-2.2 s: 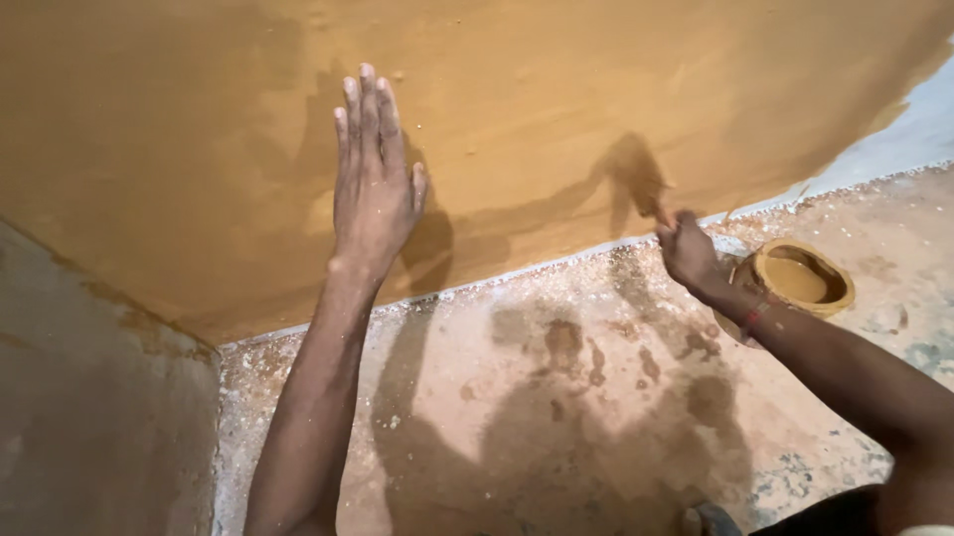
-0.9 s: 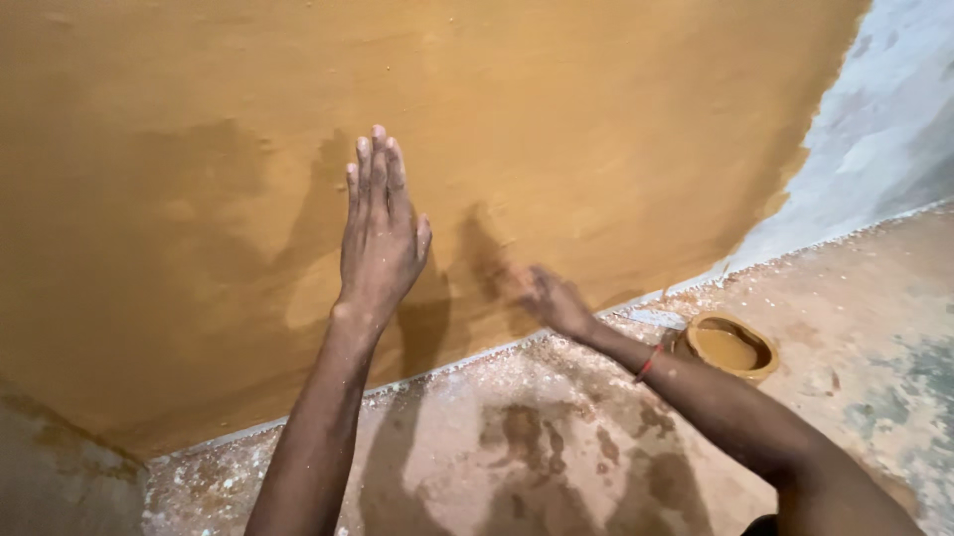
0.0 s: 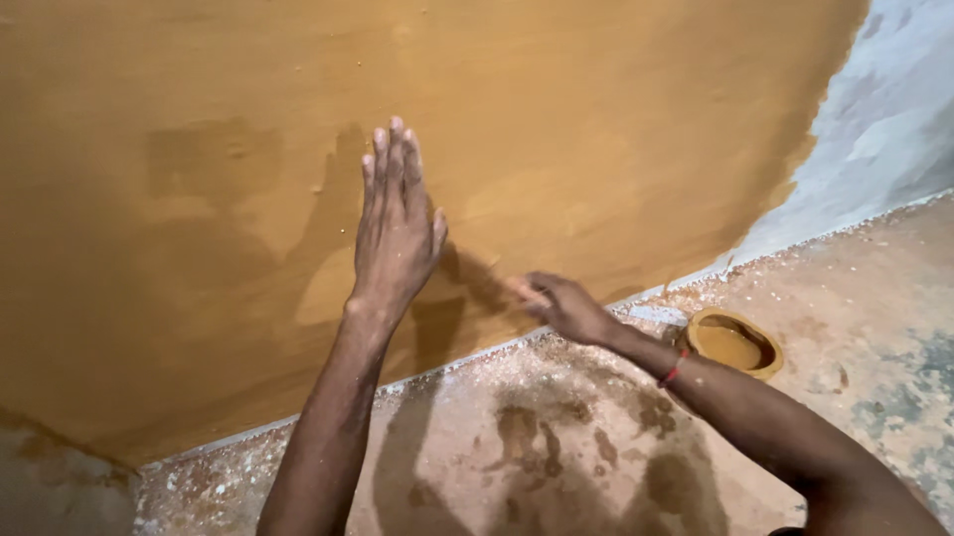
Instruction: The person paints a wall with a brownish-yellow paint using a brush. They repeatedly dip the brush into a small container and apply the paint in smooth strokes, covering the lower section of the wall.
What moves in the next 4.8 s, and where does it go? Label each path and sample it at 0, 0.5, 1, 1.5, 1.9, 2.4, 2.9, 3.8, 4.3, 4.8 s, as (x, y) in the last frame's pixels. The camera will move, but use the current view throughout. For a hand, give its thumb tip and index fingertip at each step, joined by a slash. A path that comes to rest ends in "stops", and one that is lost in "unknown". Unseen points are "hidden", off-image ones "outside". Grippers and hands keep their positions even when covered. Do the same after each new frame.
wide paintbrush with orange handle: (484, 278) (651, 165) (509, 295) (647, 262) (481, 321) (596, 313) (504, 337) (604, 288) (513, 299) (528, 286)
left hand: (437, 211)/(403, 133) (436, 209)/(397, 129) (472, 228)/(450, 155) (455, 238)/(432, 167) (460, 245)/(440, 178) (432, 273)/(419, 205) (431, 256)/(411, 192) (420, 238)/(388, 173) (442, 229)/(412, 158) (444, 215)/(408, 143)
right hand: (531, 301)/(528, 287) (667, 211)/(678, 203) (557, 318)/(550, 304) (638, 292)/(657, 283) (525, 362)/(532, 336) (592, 348)/(610, 335) (505, 375)/(508, 358) (599, 317)/(604, 309) (541, 324)/(546, 312) (550, 311)/(548, 299)

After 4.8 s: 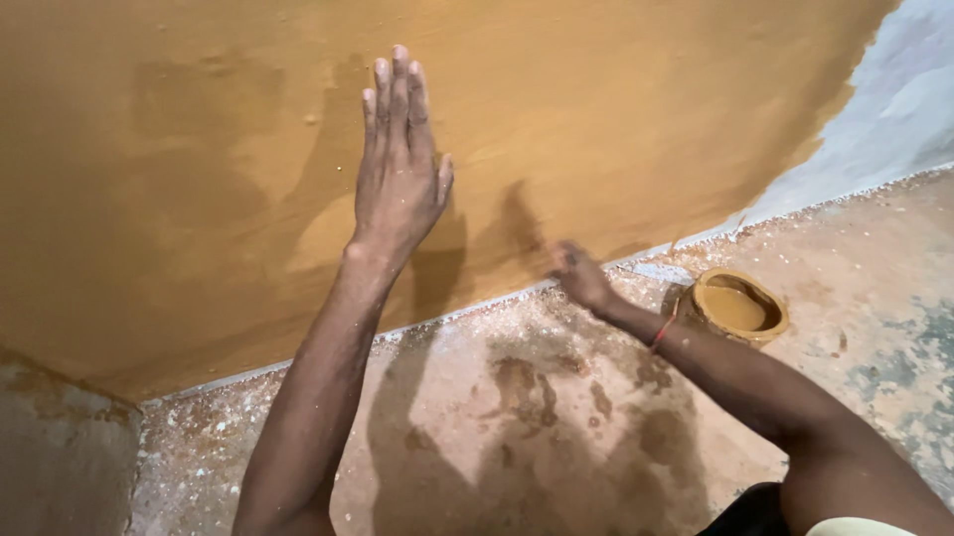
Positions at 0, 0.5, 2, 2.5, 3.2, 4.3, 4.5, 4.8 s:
wide paintbrush with orange handle: (531, 238) (636, 180) (470, 150) (758, 83) (662, 63) (757, 40) (642, 67) (532, 105)
left hand: (447, 157)/(409, 69) (448, 156)/(403, 61) (458, 56)/outside (442, 124)/(391, 28) (447, 126)/(401, 32) (449, 122)/(399, 30) (456, 125)/(410, 30) (459, 124)/(413, 30)
right hand: (553, 266)/(551, 253) (629, 227)/(630, 205) (477, 174)/(471, 152) (741, 109)/(766, 109) (684, 105)/(709, 91) (737, 89)/(775, 78) (658, 110)/(682, 93) (592, 131)/(598, 114)

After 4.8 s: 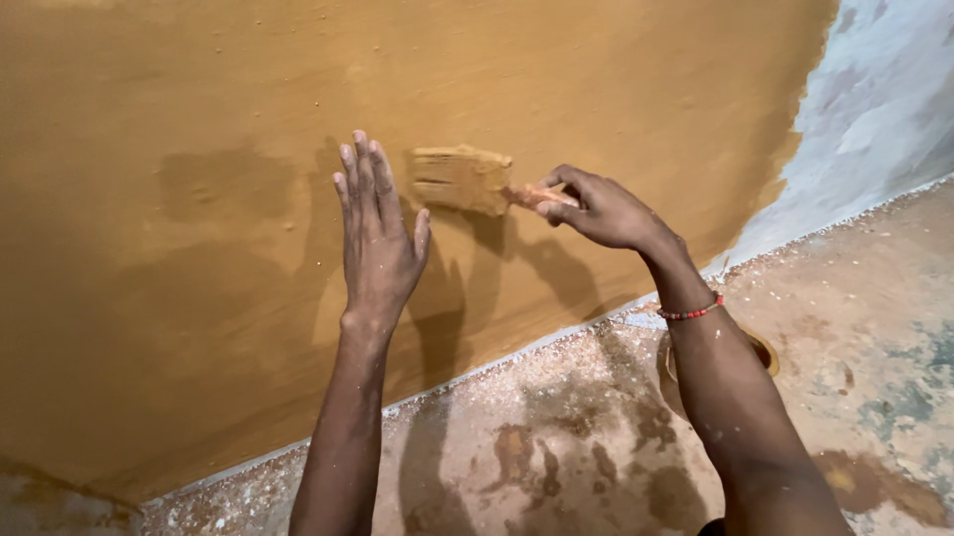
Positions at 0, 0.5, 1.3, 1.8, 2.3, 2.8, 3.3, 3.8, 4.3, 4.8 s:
wide paintbrush with orange handle: (492, 188) (665, 120) (696, 91) (508, 200) (684, 140) (581, 157) (567, 167) (652, 146) (537, 237) (684, 150)
left hand: (424, 213)/(369, 145) (424, 215)/(372, 148) (420, 214)/(366, 145) (442, 213)/(393, 143) (440, 212)/(390, 142) (440, 214)/(390, 144) (434, 218)/(386, 153) (436, 229)/(390, 167) (433, 244)/(394, 178) (429, 245)/(390, 178)
right hand: (548, 205)/(554, 189) (666, 161)/(690, 147) (682, 143)/(711, 132) (562, 214)/(568, 196) (685, 179)/(710, 164) (616, 187)/(632, 170) (596, 200)/(610, 180) (668, 182)/(684, 176) (584, 254)/(584, 235) (672, 191)/(692, 185)

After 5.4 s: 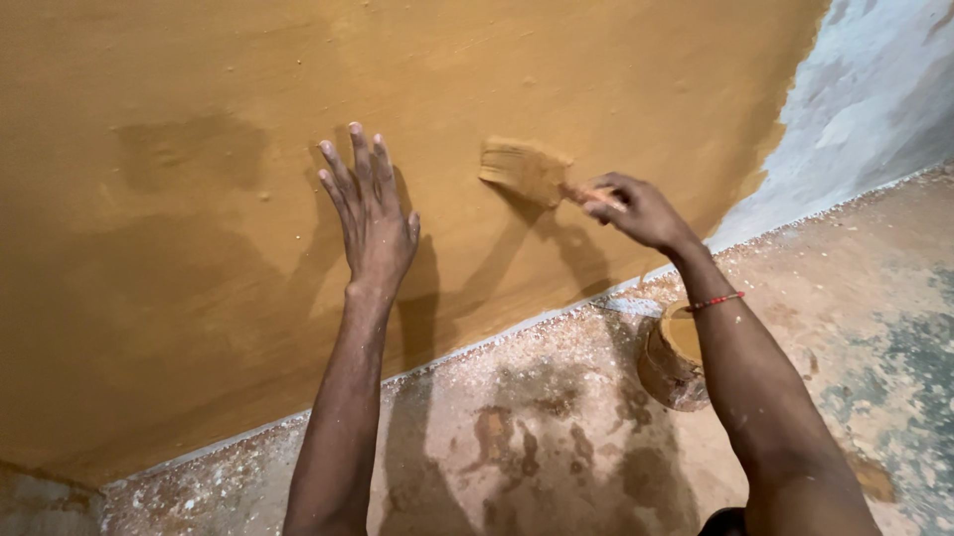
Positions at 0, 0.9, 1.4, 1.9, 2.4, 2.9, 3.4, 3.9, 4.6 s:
wide paintbrush with orange handle: (552, 182) (520, 189) (660, 146) (539, 168) (555, 144) (625, 89) (502, 176) (661, 108) (640, 129)
left hand: (417, 213)/(374, 137) (389, 202)/(366, 118) (407, 199)/(366, 111) (406, 193)/(362, 104) (406, 192)/(358, 99) (403, 192)/(353, 100) (420, 192)/(371, 104) (414, 192)/(366, 104) (422, 197)/(377, 109)
right hand: (592, 204)/(597, 189) (564, 211)/(567, 185) (622, 179)/(635, 173) (579, 195)/(582, 184) (575, 183)/(579, 174) (622, 143)/(635, 129) (560, 206)/(550, 186) (636, 153)/(657, 143) (636, 173)/(646, 167)

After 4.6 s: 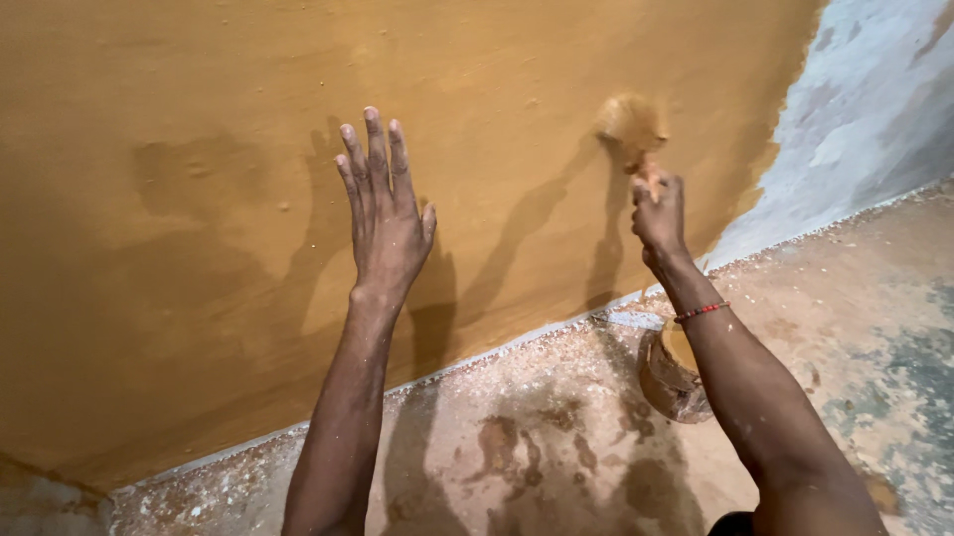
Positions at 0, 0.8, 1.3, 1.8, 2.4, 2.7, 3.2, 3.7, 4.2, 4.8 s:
wide paintbrush with orange handle: (638, 146) (626, 149) (504, 181) (689, 105) (561, 113) (637, 98) (460, 159) (622, 126) (560, 130) (502, 195)
left hand: (431, 208)/(391, 125) (431, 207)/(390, 123) (425, 204)/(382, 119) (421, 202)/(373, 116) (421, 202)/(377, 120) (417, 203)/(371, 119) (400, 197)/(358, 116) (402, 199)/(354, 124) (388, 195)/(353, 125) (412, 190)/(360, 118)
right hand: (635, 188)/(645, 183) (626, 184)/(638, 188) (558, 212)/(549, 194) (660, 145)/(682, 135) (590, 155)/(591, 149) (625, 136)/(639, 123) (525, 191)/(509, 167) (618, 159)/(627, 159) (598, 174)/(598, 162) (560, 220)/(551, 206)

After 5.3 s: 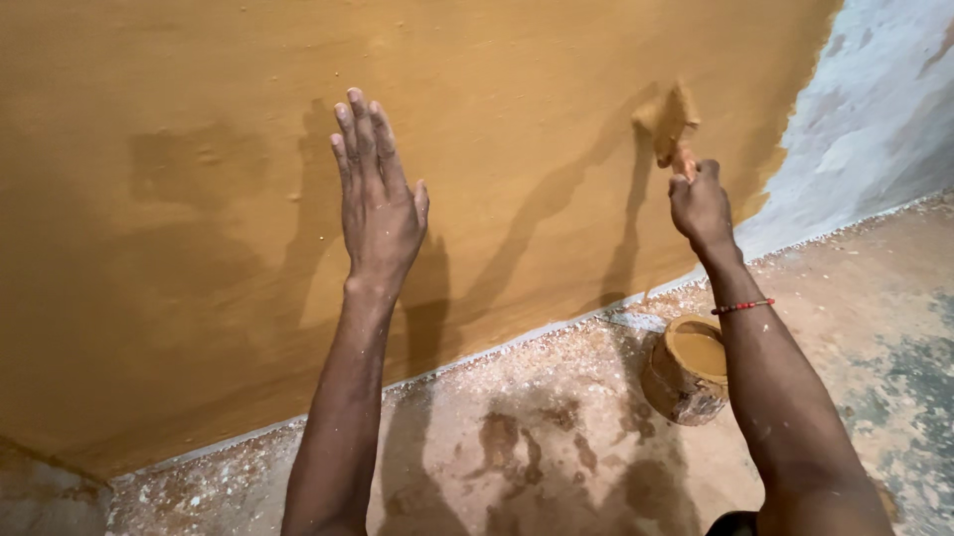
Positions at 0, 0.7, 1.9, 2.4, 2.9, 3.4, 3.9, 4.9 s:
wide paintbrush with orange handle: (674, 137) (599, 147) (704, 109) (455, 168) (712, 121) (518, 186) (694, 145) (688, 180)
left hand: (419, 181)/(371, 108) (426, 182)/(380, 106) (416, 182)/(365, 102) (405, 180)/(365, 100) (422, 183)/(381, 103) (437, 187)/(402, 110) (433, 183)/(394, 111) (439, 182)/(398, 104)
right hand: (675, 179)/(692, 172) (634, 188)/(646, 173) (696, 151)/(717, 146) (512, 196)/(513, 174) (705, 163)/(723, 157) (574, 214)/(567, 195) (685, 186)/(705, 176) (677, 210)/(685, 206)

